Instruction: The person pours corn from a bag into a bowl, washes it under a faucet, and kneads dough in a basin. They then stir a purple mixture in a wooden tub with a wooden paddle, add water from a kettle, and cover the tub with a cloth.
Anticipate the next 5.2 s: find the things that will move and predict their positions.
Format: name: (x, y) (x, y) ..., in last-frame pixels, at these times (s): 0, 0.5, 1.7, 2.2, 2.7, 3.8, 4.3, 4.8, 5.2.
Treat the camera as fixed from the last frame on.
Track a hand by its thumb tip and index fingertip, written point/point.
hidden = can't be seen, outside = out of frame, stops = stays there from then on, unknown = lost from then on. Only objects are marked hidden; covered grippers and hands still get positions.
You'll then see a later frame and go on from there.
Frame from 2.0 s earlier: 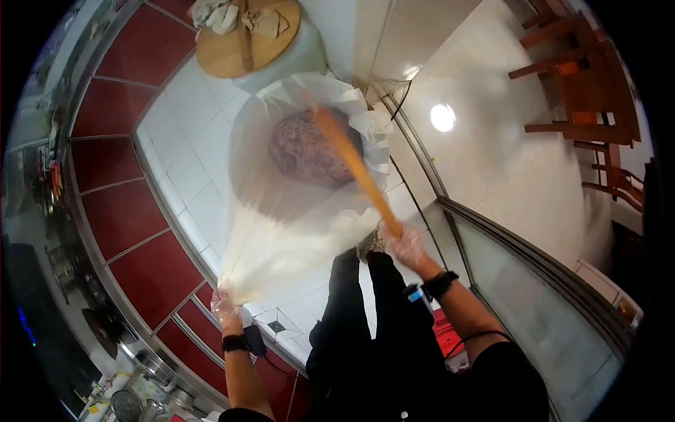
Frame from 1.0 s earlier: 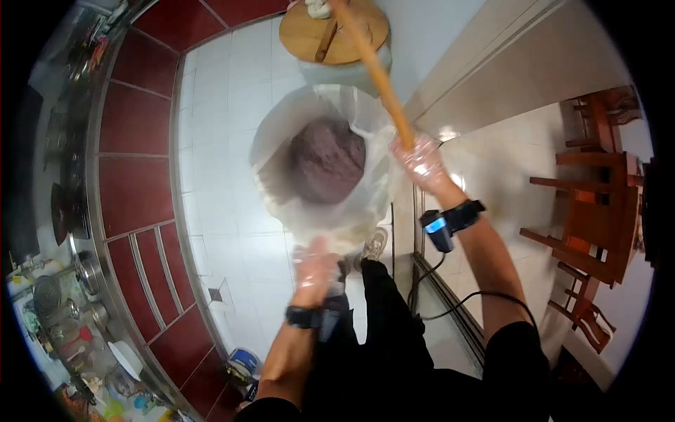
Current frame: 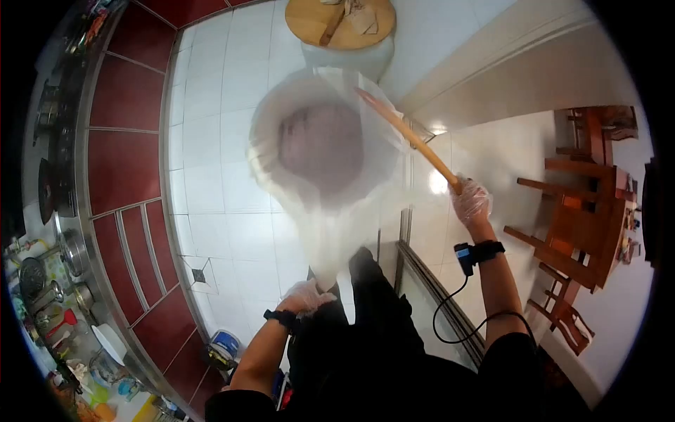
long wooden paddle: (411, 137) (361, 85) hidden hidden hidden hidden hidden (563, 185) (547, 171)
white cloth liner: (327, 174) (324, 146) hidden hidden hidden hidden hidden hidden hidden
left hand: (334, 294)/(321, 287) (268, 141)/(261, 112) (331, 249)/(320, 232) (336, 245)/(326, 232) (419, 165)/(405, 158) (506, 58)/(497, 68) (576, 163)/(576, 169) (567, 186)/(566, 191) (551, 174)/(553, 186)
right hand: (453, 184)/(457, 178) (395, 125)/(403, 120) (480, 147)/(482, 141) (483, 241)/(482, 238) (510, 236)/(509, 230) (562, 9)/(556, 9) outside outside unknown

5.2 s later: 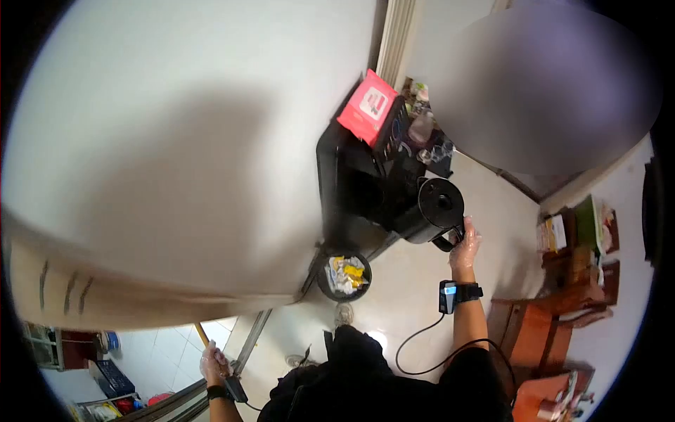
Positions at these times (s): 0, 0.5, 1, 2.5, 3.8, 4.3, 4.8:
long wooden paddle: (202, 335) (180, 363) (125, 373) (149, 277) (158, 294) (148, 297) (140, 290)
black electric kettle: (432, 209) (257, 377) (161, 363) (143, 266) (156, 274) (148, 273) (139, 256)
left hand: (208, 342)/(213, 352) (198, 375)/(205, 378) (140, 379)/(140, 362) (154, 299)/(158, 302) (161, 320)/(165, 321) (152, 315)/(153, 318) (144, 312)/(147, 315)
right hand: (467, 218)/(457, 229) (306, 381)/(306, 385) (194, 370)/(178, 367) (151, 263)/(155, 269) (163, 272)/(168, 273) (155, 267)/(158, 277) (142, 250)/(155, 257)

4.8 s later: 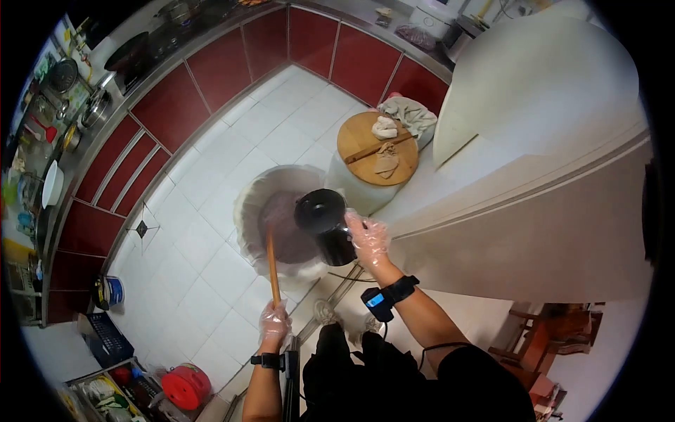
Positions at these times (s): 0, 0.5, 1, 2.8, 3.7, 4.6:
long wooden paddle: (272, 267) (281, 271) (320, 280) (377, 318) (327, 198) (339, 162)
black electric kettle: (326, 224) (360, 259) (492, 356) hidden hidden hidden
left hand: (284, 302)/(284, 306) (291, 309)/(289, 314) (328, 333)/(330, 334) (393, 334)/(391, 333) (256, 259)/(235, 244) (273, 171)/(271, 169)
right hand: (350, 218)/(353, 228) (391, 260)/(386, 272) (514, 336)/(499, 340) (480, 294)/(476, 288) (343, 230)/(353, 228) (340, 192)/(345, 192)

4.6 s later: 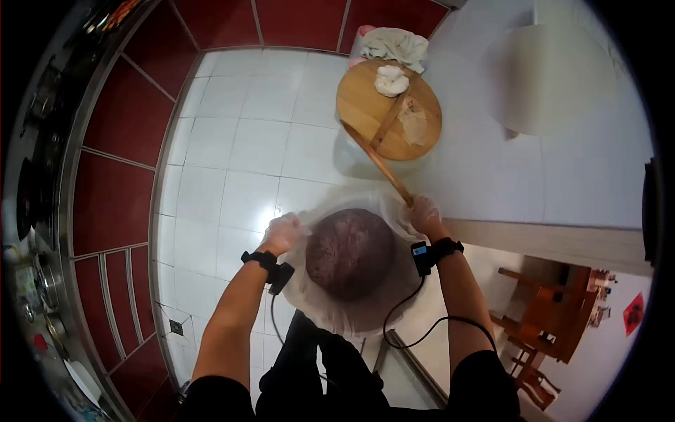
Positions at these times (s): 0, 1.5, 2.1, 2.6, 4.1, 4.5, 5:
long wooden paddle: (380, 165) (421, 142) (485, 214) (538, 238) (397, 294) (401, 294) (411, 277)
white cloth liner: (353, 256) (364, 261) (378, 274) (399, 283) (358, 292) (362, 306) (359, 272)
purple rice mixture: (350, 254) (350, 254) (354, 269) (374, 285) (374, 280) (395, 298) (363, 272)
left hand: (309, 232)/(299, 225) (303, 213)/(304, 209) (311, 213)/(313, 195) (319, 201)/(314, 177) (263, 314)/(263, 296) (283, 321)/(279, 300) (294, 342)/(302, 335)
right hand: (406, 207)/(409, 201) (417, 212)/(412, 208) (470, 276)/(466, 276) (509, 288)/(504, 287) (385, 332)/(393, 328) (386, 332)/(395, 329) (395, 313)/(410, 309)

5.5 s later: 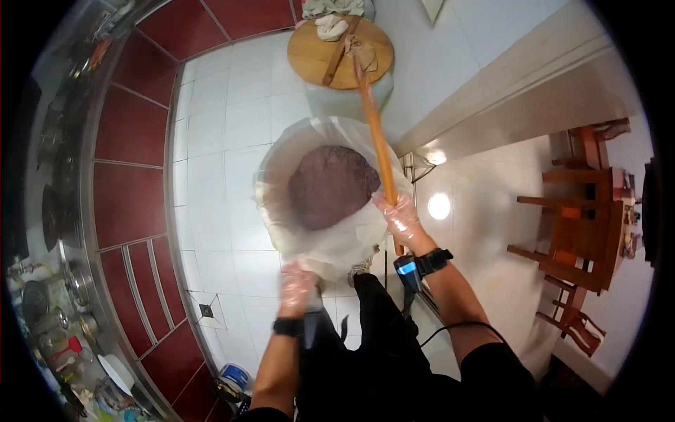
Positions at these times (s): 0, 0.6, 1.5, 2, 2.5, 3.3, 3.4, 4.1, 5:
long wooden paddle: (379, 142) (439, 133) (377, 135) (350, 61) (409, 30) (387, 193) (359, 227) (337, 220) (329, 225)
white cloth liner: (329, 200) (334, 214) (331, 191) (326, 185) (342, 178) (325, 190) (325, 190) (287, 180) (293, 189)
purple rice mixture: (331, 187) (326, 176) (326, 184) (301, 188) (300, 193) (323, 187) (323, 187) (311, 183) (337, 184)
left hand: (309, 274)/(307, 265) (304, 306)/(307, 312) (402, 201)/(393, 191) (386, 229)/(381, 220) (416, 236)/(410, 224) (277, 246)/(251, 233) (262, 212)/(241, 201) (236, 183)/(244, 176) (210, 197)/(207, 183)
right hand: (378, 205)/(379, 209) (417, 216)/(421, 227) (394, 168)/(406, 171) (359, 104)/(370, 112) (403, 75)/(411, 84) (400, 231)/(405, 225) (377, 255)/(378, 238) (338, 247)/(345, 235) (328, 240)/(331, 234)

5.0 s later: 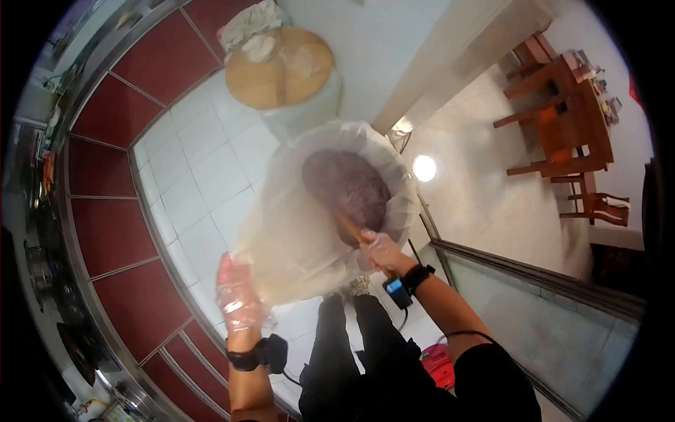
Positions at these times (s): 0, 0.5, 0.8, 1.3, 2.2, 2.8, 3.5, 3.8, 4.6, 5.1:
long wooden paddle: (356, 234) (362, 253) (394, 233) (385, 230) (403, 203) (385, 207) (378, 187) (383, 210) (384, 168) (344, 163)
white cloth liner: (316, 216) (320, 216) (315, 218) (323, 213) (342, 202) (368, 199) (345, 204) (348, 203) (337, 198) (338, 199)
purple rice mixture: (347, 192) (346, 193) (347, 194) (343, 196) (348, 191) (351, 179) (344, 177) (346, 176) (337, 197) (337, 197)
left hand: (234, 266)/(222, 254) (225, 272)/(213, 263) (207, 276)/(202, 270) (220, 285)/(214, 276) (348, 291)/(340, 279) (343, 281)/(340, 283) (326, 317)/(329, 316) (321, 333)/(328, 332) (401, 280)/(396, 270) (413, 225)/(420, 221)
right hand: (364, 248)/(362, 242) (373, 258)/(370, 250) (400, 249)/(396, 242) (395, 249)/(391, 240) (418, 215)/(412, 206) (391, 210)/(384, 207) (387, 196)/(381, 193) (402, 214)/(393, 205) (425, 181)/(422, 169) (394, 158)/(393, 152)

